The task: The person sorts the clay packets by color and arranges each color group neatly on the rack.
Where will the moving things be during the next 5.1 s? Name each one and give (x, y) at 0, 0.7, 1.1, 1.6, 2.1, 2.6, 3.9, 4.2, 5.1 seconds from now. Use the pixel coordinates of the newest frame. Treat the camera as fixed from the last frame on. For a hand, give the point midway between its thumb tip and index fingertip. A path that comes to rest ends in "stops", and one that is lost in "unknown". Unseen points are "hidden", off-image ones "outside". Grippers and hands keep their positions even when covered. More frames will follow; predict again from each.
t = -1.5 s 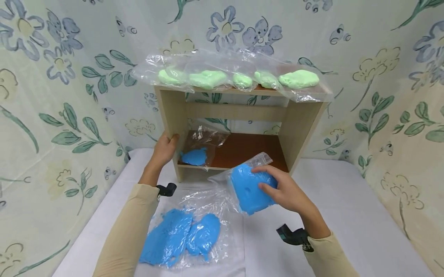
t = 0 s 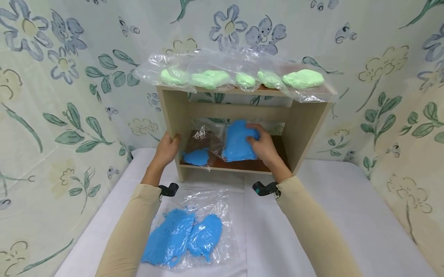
bag of blue clay: (239, 142) (228, 157) (226, 158) (225, 155) stops
bag of oval blue clay: (205, 235) (205, 235) (205, 235) (205, 235) (205, 235) (205, 235) (205, 235) (205, 235) (214, 227)
right hand: (250, 131) (242, 145) (239, 150) (218, 158) (215, 162) (219, 182) (228, 220) (224, 219) (221, 210)

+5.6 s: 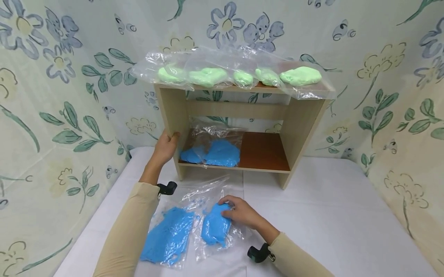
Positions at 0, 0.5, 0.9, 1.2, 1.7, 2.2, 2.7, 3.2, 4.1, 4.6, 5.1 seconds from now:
bag of oval blue clay: (216, 224) (227, 224) (227, 225) (225, 226) (224, 223) (230, 210) (246, 186) (249, 167) (239, 153) (241, 151) (254, 154)
right hand: (223, 210) (232, 214) (231, 215) (229, 216) (227, 215) (235, 205) (252, 180) (256, 159) (253, 142) (258, 143) (263, 144)

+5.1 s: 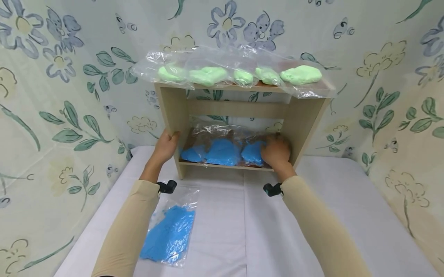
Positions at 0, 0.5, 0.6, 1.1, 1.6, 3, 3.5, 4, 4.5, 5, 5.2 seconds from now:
bag of long flat blue clay: (169, 233) (169, 233) (169, 233) (169, 233) (169, 233) (208, 229) (212, 230) (233, 225) (245, 212) (249, 202) (252, 200)
right hand: (263, 142) (247, 151) (246, 151) (243, 150) (215, 199) (219, 213) (219, 211) (237, 208) (248, 201) (254, 195) (257, 192)

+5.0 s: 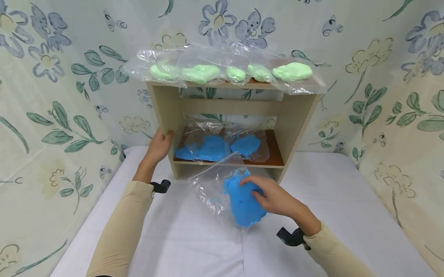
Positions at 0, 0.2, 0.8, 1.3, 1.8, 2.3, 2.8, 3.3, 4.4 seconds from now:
bag of long flat blue clay: (244, 199) (247, 196) (256, 178) (261, 145) (261, 154) (265, 146) (265, 150) (261, 150) (259, 150)
right hand: (249, 191) (251, 188) (261, 168) (270, 134) (274, 138) (273, 131) (252, 139) (250, 138) (256, 147)

